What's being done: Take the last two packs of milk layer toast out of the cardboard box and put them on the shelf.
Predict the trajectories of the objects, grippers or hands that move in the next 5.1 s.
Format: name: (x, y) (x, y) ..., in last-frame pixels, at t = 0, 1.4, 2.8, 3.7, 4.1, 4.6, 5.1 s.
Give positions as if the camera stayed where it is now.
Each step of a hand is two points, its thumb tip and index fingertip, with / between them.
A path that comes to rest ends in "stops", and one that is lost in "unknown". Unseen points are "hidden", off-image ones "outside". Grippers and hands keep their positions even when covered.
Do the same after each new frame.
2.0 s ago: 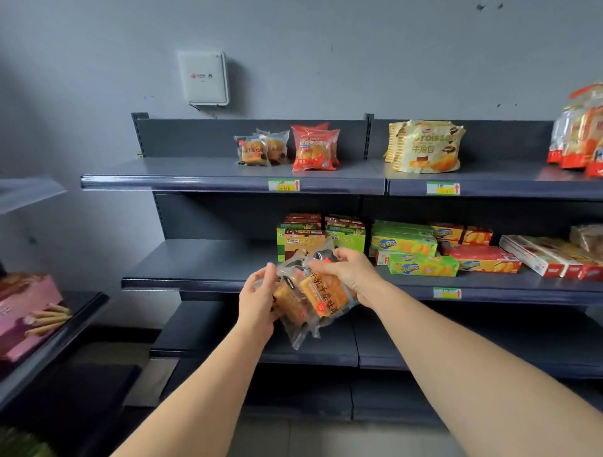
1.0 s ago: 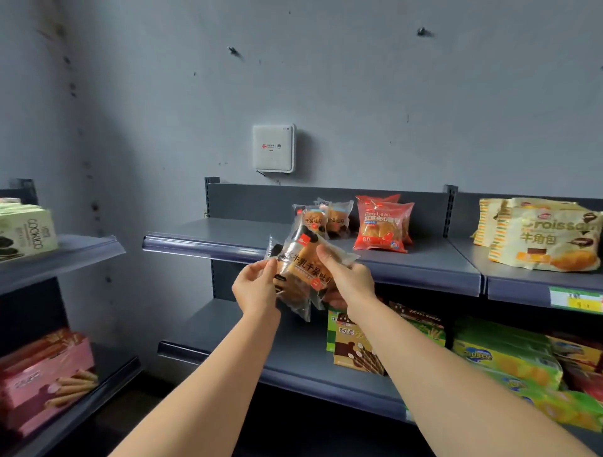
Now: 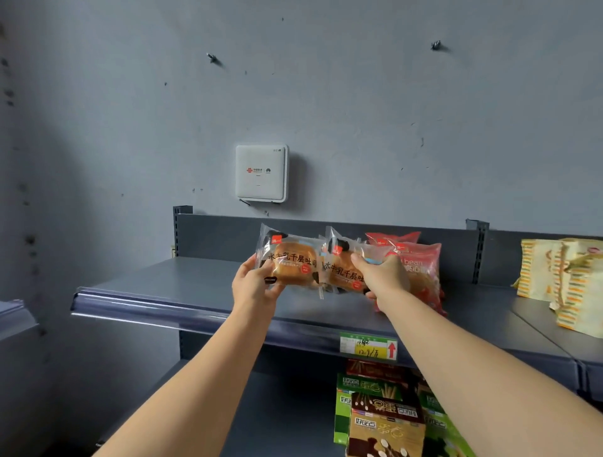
clear pack of milk layer toast: (347, 267) (344, 269) (334, 267) (332, 266) stops
clear pack of milk layer toast: (290, 261) (316, 285) (311, 285) stops
left hand: (274, 267)/(267, 256) (312, 296)/(302, 269) (287, 235)/(297, 253) (289, 228)/(320, 260) (291, 226)/(317, 256) (300, 227)/(319, 248) (296, 229)/(318, 255)
right hand: (355, 251)/(379, 262) (358, 254)/(361, 275) (361, 256)/(352, 260) (361, 233)/(345, 254) (359, 225)/(337, 252) (357, 226)/(338, 249) (358, 223)/(343, 247)

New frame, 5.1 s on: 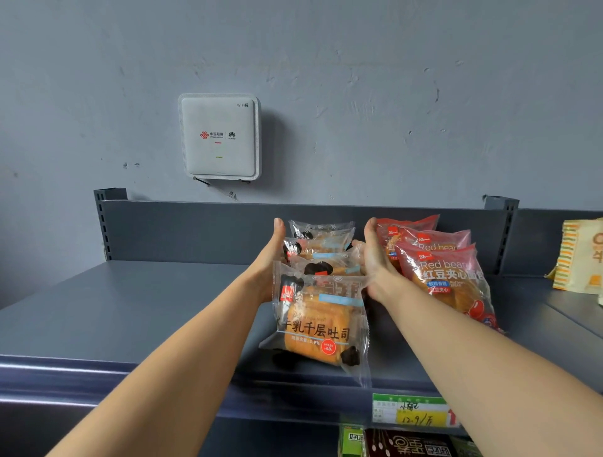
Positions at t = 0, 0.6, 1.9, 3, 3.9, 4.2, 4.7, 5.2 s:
clear pack of milk layer toast: (326, 267) (325, 261) (327, 255) (312, 258) stops
clear pack of milk layer toast: (319, 323) (322, 326) (327, 303) (323, 300) (302, 296) stops
red pack of red bean bread: (449, 287) (449, 287) (449, 287) (449, 287) (447, 291) (434, 290) (435, 276) (417, 274)
left hand: (281, 221)/(314, 255) (306, 335)/(320, 294) (320, 319)/(323, 271) (295, 235)/(262, 216) (454, 267)/(433, 236) (459, 293)/(410, 257) (462, 316)/(407, 258) (438, 305)/(414, 269)
right hand: (370, 209)/(343, 240) (345, 270)/(342, 274) (326, 316)/(336, 265) (329, 288)/(368, 244) (485, 266)/(489, 249) (467, 290)/(462, 279) (466, 298)/(460, 269) (443, 294)/(438, 259)

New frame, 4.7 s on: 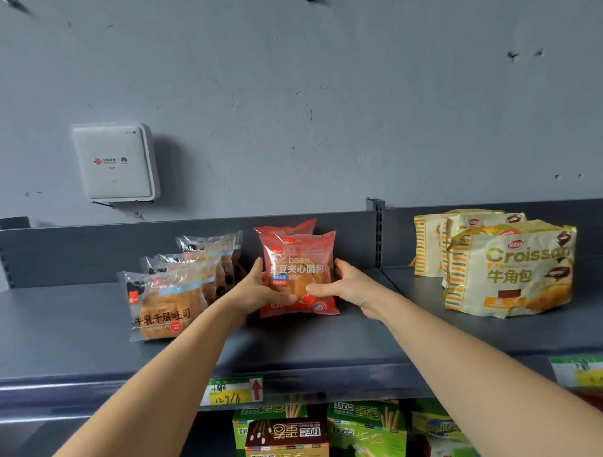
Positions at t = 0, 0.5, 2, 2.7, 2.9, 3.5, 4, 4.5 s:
red pack of red bean bread: (299, 274) (286, 275) stops
cream croissant bag: (511, 269) (511, 269) (511, 269) (511, 269) (511, 269) (511, 269) (495, 271) (482, 268)
left hand: (300, 307)/(275, 261) (289, 300)/(279, 270) (287, 265)/(257, 222) (388, 290)/(384, 269) (435, 305)/(423, 279) (479, 301)/(435, 259) (489, 303)/(481, 267) (489, 295)/(458, 259)
right hand: (305, 291)/(317, 266) (289, 290)/(304, 260) (314, 270)/(327, 253) (440, 309)/(440, 301) (520, 325)/(520, 314) (580, 303)/(582, 271) (542, 283)/(518, 261) (529, 273)/(511, 253)

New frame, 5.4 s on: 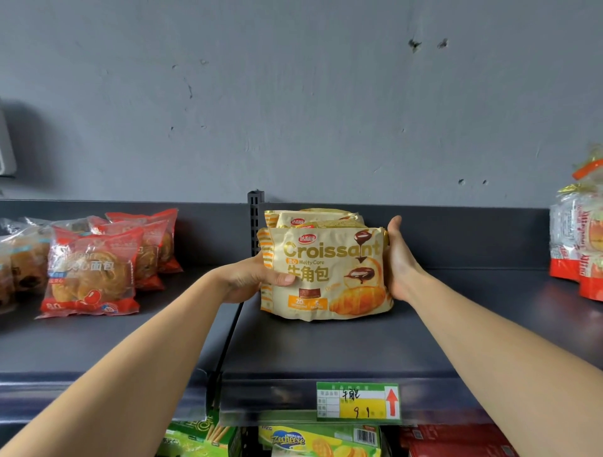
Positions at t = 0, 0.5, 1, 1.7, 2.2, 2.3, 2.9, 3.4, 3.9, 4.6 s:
left hand: (299, 288)/(308, 263) (303, 292)/(310, 262) (300, 309)/(255, 258) (298, 329)/(284, 313) (402, 340)/(391, 319) (439, 338)/(429, 313) outside outside/(601, 262) outside (600, 245)/outside
right hand: (397, 213)/(346, 242) (403, 215)/(358, 241) (401, 244)/(382, 269) (418, 324)/(417, 306) (602, 378)/(573, 346) outside outside outside outside outside

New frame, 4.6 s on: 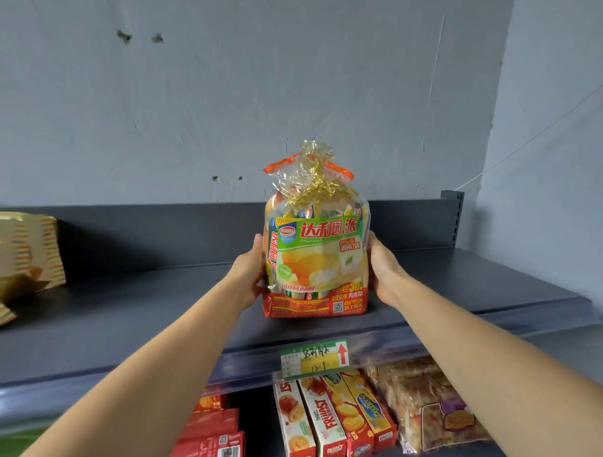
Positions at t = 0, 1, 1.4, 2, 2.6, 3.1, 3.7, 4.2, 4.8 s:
Daliyuan pie bag with gold tie: (317, 254) (319, 258) (319, 259) (320, 258) (317, 258) (304, 258) stops
left hand: (262, 235)/(278, 258) (257, 208)/(292, 232) (253, 202)/(283, 233) (245, 209)/(278, 235) (249, 224)/(284, 240) (243, 223)/(284, 238) (239, 226)/(276, 248) (249, 262)/(252, 279) (274, 340)/(283, 339)
right hand: (365, 232)/(342, 247) (357, 216)/(350, 229) (346, 232)/(348, 240) (351, 229)/(349, 238) (373, 223)/(337, 238) (352, 219)/(320, 233) (359, 223)/(332, 244) (358, 259)/(355, 269) (396, 369)/(409, 351)

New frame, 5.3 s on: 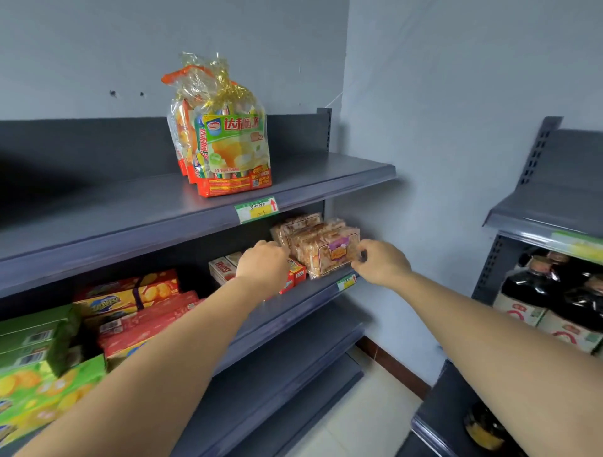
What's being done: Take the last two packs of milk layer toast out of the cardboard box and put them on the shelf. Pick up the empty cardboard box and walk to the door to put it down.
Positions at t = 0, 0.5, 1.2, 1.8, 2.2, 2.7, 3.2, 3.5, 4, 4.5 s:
left hand: (282, 263)/(282, 253) (325, 307)/(320, 301) outside/(439, 449) outside unknown
right hand: (353, 262)/(355, 252) (403, 317)/(409, 301) outside unknown

